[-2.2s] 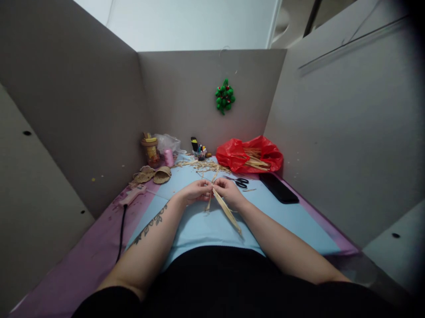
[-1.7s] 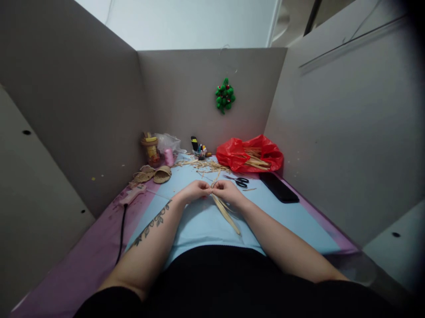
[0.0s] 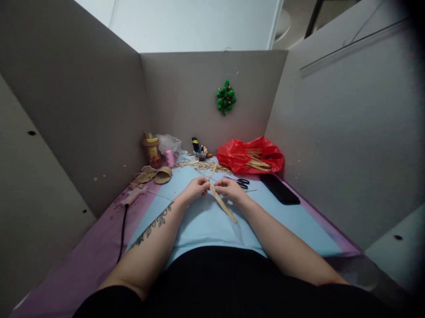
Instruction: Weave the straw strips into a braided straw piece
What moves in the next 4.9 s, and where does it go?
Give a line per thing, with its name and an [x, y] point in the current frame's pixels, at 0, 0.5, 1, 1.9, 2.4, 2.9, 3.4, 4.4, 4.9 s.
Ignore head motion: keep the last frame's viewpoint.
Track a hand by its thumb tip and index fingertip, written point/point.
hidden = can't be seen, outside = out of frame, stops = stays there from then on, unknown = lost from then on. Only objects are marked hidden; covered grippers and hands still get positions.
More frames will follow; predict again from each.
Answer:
right hand: [213, 188]/[215, 188] [211, 191]/[211, 192] [209, 191]/[206, 196] [213, 189]/[213, 191] [213, 189]/[214, 189] [213, 189]/[215, 191] [214, 189]/[215, 189] stops

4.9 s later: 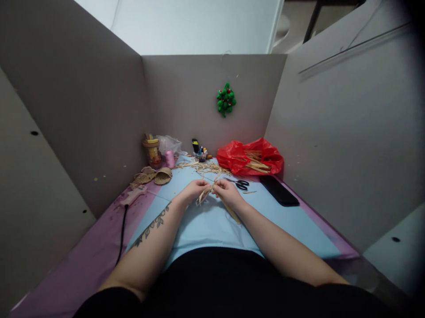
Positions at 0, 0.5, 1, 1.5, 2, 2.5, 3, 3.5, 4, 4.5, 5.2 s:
right hand: [213, 187]/[215, 189] [213, 188]/[214, 189] [210, 191]/[213, 194] [213, 191]/[217, 190] [213, 190]/[214, 188] [213, 192]/[216, 188] [213, 196]/[214, 191] [212, 194]/[215, 190] [211, 191]/[215, 192] [207, 195]/[208, 197] [209, 192]/[207, 188]

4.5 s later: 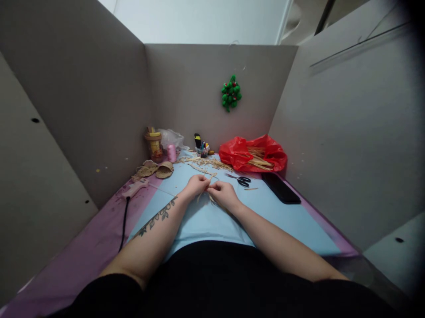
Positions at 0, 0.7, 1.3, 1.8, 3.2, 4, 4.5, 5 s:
braided straw piece with loose strips: [210, 184] [207, 186] [211, 187] [212, 187] [215, 180] [214, 182] [218, 182] [221, 183]
left hand: [210, 183]/[208, 186] [210, 178]/[207, 182] [216, 181]/[213, 185] [217, 181]/[214, 185] [216, 182]/[214, 184] [213, 182]/[213, 181] [218, 186]/[220, 183] [222, 189]/[224, 191]
right hand: [209, 190]/[209, 192] [210, 187]/[209, 183] [211, 184]/[214, 183] [211, 187]/[213, 184] [215, 183]/[216, 187] [216, 183]/[218, 184] [219, 181]/[220, 184] [221, 182]/[222, 183]

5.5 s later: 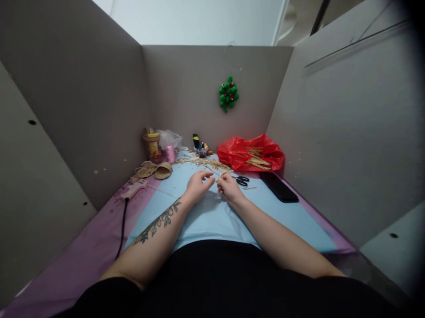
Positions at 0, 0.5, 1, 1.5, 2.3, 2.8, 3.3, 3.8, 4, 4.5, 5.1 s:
braided straw piece with loose strips: [218, 181] [214, 182] [214, 182] [213, 181] [211, 180] [211, 180] [206, 180] [212, 179] stops
left hand: [214, 179]/[214, 175] [216, 185]/[215, 186] [215, 183]/[213, 188] [213, 179]/[210, 185] [209, 177]/[207, 183] [211, 183]/[209, 185] [206, 176]/[205, 181] [212, 179]/[211, 184] stops
right hand: [217, 181]/[221, 180] [213, 184]/[216, 184] [213, 183]/[217, 185] [212, 183]/[215, 184] [215, 180]/[217, 183] [210, 189]/[208, 192] [206, 190]/[207, 186] [211, 182]/[213, 183] [213, 182]/[214, 184] stops

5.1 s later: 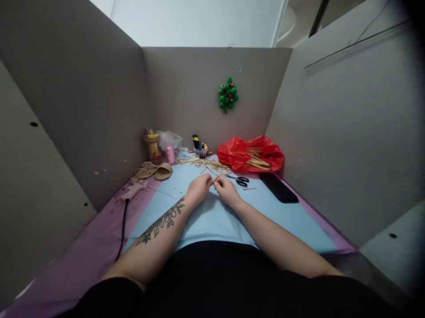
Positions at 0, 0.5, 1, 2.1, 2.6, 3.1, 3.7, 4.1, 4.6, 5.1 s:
left hand: [211, 182]/[212, 183] [215, 184]/[216, 186] [219, 188]/[222, 188] [217, 182]/[218, 185] [216, 182]/[213, 187] [218, 183]/[213, 187] [211, 178]/[209, 184] [211, 182]/[211, 185] [211, 180]/[210, 185] [212, 179]/[213, 183]
right hand: [215, 183]/[216, 186] [219, 181]/[219, 184] [221, 180]/[222, 182] [216, 182]/[217, 183] [216, 181]/[217, 184] [213, 183]/[216, 185] [215, 182]/[218, 185] [213, 186]/[212, 191] [209, 189]/[206, 190] [212, 181]/[213, 182]

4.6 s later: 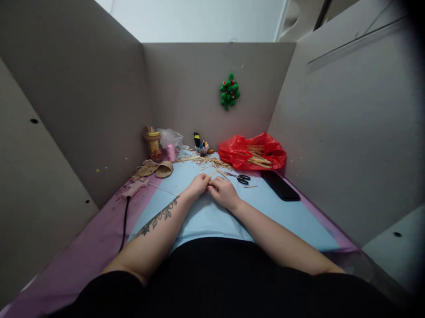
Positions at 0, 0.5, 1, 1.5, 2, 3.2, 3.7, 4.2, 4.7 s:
right hand: [210, 187]/[206, 188] [213, 178]/[213, 180] [213, 181]/[215, 182] [215, 180]/[217, 182] [218, 179]/[219, 181] [215, 180]/[217, 181] [215, 180]/[218, 179] [215, 179]/[217, 179] [215, 182]/[213, 178]

